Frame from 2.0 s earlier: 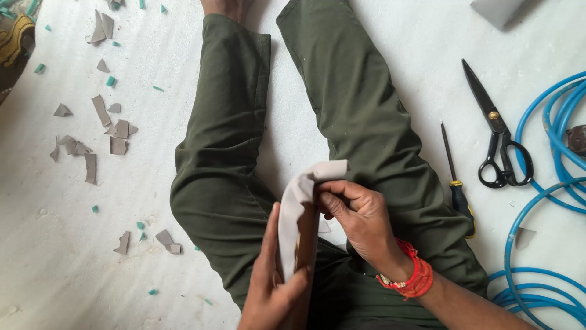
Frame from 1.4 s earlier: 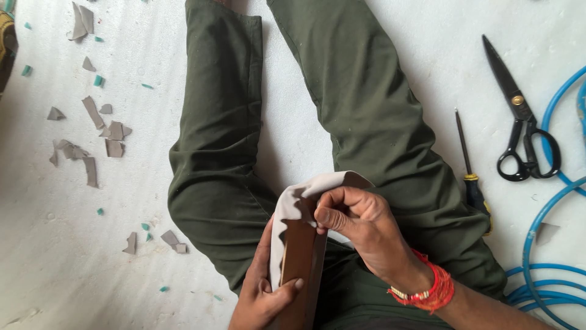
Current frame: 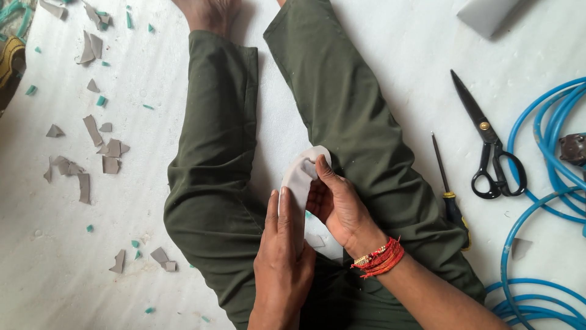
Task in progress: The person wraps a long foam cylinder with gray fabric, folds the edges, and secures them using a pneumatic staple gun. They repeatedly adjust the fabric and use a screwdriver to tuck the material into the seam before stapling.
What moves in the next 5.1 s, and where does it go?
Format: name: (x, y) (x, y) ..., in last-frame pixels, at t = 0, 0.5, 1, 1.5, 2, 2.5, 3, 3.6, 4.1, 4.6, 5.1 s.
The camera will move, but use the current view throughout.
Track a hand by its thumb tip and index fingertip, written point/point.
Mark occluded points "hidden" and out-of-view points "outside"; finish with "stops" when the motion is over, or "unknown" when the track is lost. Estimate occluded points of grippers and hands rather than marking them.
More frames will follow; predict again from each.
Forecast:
left hand: (301, 246)/(281, 192) (303, 224)/(290, 172) (296, 138)/(295, 137) (301, 145)/(306, 138) (312, 159)/(302, 134) (310, 175)/(295, 137) (307, 243)/(277, 187) unknown
right hand: (325, 164)/(307, 172) (321, 144)/(307, 154) (315, 154)/(308, 155) (320, 152)/(311, 148) (325, 148)/(312, 155) (314, 153)/(309, 154) (313, 148)/(307, 149) unknown

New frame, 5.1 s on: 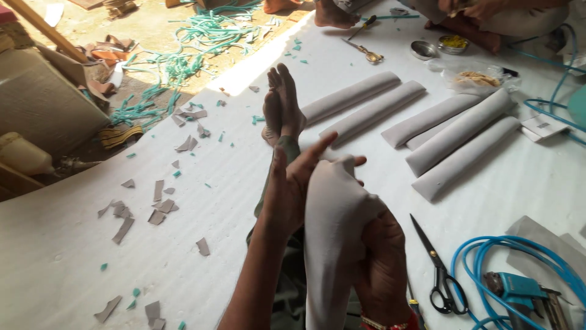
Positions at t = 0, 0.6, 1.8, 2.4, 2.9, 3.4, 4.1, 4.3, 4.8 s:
left hand: (279, 153)/(333, 140) (329, 153)/(351, 119) (353, 230)/(321, 171) (328, 224)/(311, 168) (291, 188)/(293, 166) (254, 279)/(246, 240) (231, 291)/(219, 247) (236, 271)/(218, 241) (234, 298)/(216, 256)
right hand: (378, 217)/(358, 197) (380, 226)/(360, 205) (346, 198)/(334, 193) (344, 175)/(325, 176) (312, 196)/(303, 200) (280, 288)/(268, 280) (248, 269)/(241, 267) (247, 264)/(240, 262) (246, 309)/(245, 280)

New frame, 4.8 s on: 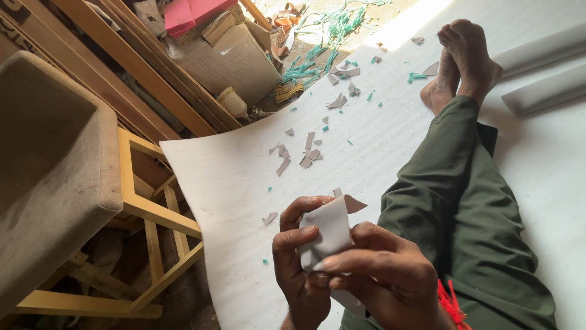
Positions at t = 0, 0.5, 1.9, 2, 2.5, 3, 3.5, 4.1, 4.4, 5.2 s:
left hand: (323, 274)/(315, 231) (319, 279)/(314, 235) (331, 245)/(322, 214) (336, 232)/(326, 205) (376, 190)/(374, 165) (417, 188)/(413, 157) (410, 191)/(407, 161) (421, 174)/(419, 143) (438, 177)/(437, 147) (523, 207)/(531, 170)
right hand: (332, 284)/(335, 261) (335, 278)/(331, 266) (352, 239)/(344, 229) (375, 228)/(356, 223) (431, 284)/(413, 248) (426, 282)/(432, 241) (412, 239)/(417, 237) (416, 218)/(422, 210) (415, 202)/(420, 201) (362, 197)/(367, 199)

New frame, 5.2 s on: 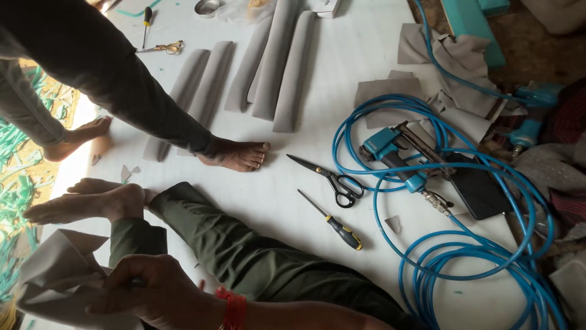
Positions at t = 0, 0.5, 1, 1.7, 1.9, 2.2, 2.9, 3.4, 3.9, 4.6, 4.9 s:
left hand: (196, 208)/(179, 188) (212, 218)/(191, 197) (250, 301)/(228, 281) (261, 305)/(228, 287) (260, 302)/(241, 275) (262, 314)/(233, 288) (266, 321)/(236, 279) (158, 170)/(189, 131) (175, 193)/(174, 150) (202, 215)/(192, 180) (199, 217)/(185, 180)
right hand: (104, 313)/(118, 306) (104, 313)/(121, 308) (109, 286)/(120, 287) (139, 259)/(146, 258) (150, 247)/(156, 247) (166, 253)/(173, 251) (231, 221)/(234, 219) (206, 217)/(212, 219) (211, 208)/(220, 213) (226, 202)/(231, 206) (215, 196)/(218, 193)

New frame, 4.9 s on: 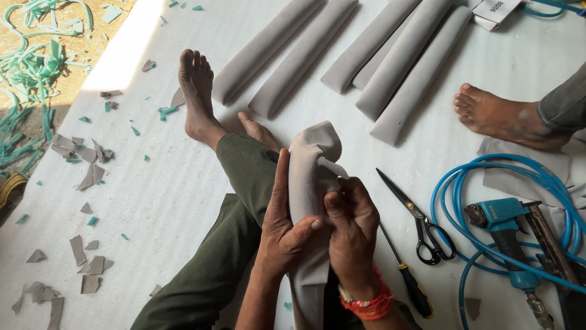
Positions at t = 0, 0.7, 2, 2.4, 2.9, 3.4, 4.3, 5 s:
left hand: (319, 222)/(285, 153) (327, 215)/(276, 151) (291, 149)/(275, 106) (320, 200)/(245, 140) (302, 265)/(264, 211) (323, 309)/(269, 248) (197, 225)/(221, 190) (143, 217)/(146, 180)
right hand: (333, 193)/(324, 183) (330, 212)/(318, 202) (332, 204)/(314, 200) (320, 200)/(297, 193) (312, 180)/(290, 176) (316, 210)/(282, 204) (232, 240)/(230, 242) (228, 243)/(224, 245)

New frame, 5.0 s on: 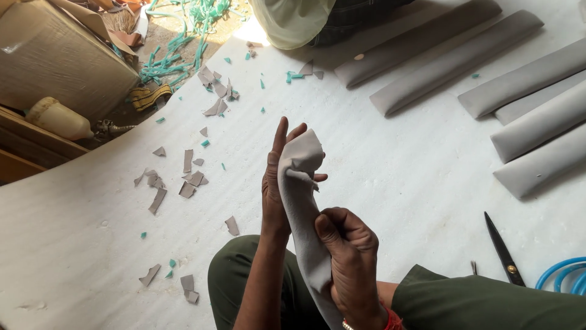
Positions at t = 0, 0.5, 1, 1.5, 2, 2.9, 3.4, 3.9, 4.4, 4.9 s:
blue pneumatic staple gun: outside outside outside outside outside outside outside outside outside (318, 247)
left hand: (272, 157)/(281, 123) (305, 186)/(275, 146) (314, 211)/(270, 171) (315, 212)/(277, 178) (340, 209)/(318, 170) (386, 183)/(381, 151) unknown
right hand: (323, 220)/(317, 219) (328, 218)/(320, 215) (324, 210)/(314, 208) (319, 201)/(309, 194) (544, 232)/(545, 222) (582, 296)/outside outside outside (562, 285)/(561, 246) (435, 268)/(426, 224)

